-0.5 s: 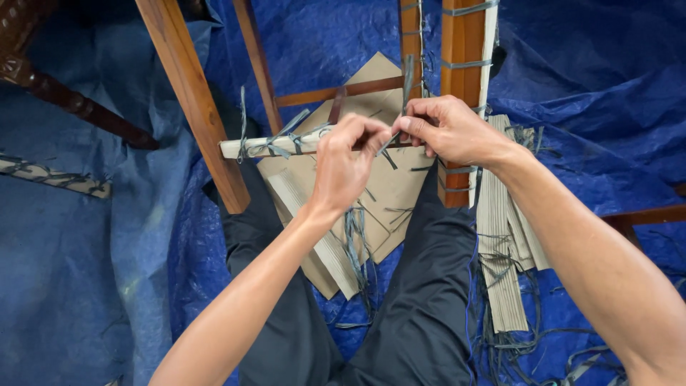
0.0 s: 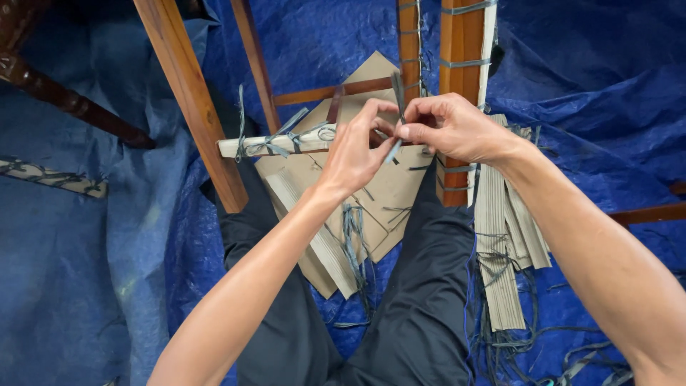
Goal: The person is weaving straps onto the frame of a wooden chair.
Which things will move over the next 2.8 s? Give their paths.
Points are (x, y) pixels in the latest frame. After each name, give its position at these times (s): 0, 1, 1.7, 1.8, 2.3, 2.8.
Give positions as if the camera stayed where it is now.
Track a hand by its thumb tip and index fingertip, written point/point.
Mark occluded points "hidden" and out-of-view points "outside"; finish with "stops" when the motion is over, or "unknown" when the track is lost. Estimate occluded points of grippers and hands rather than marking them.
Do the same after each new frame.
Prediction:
left hand: (396, 139)/(394, 106) (383, 155)/(380, 150) (386, 134)/(378, 135) (391, 121)/(382, 122) (381, 91)/(384, 86) (388, 130)/(382, 110)
right hand: (400, 132)/(402, 138) (407, 115)/(406, 107) (397, 111)/(400, 113) (397, 114)/(400, 113) (394, 121)/(401, 128) (398, 133)/(397, 122)

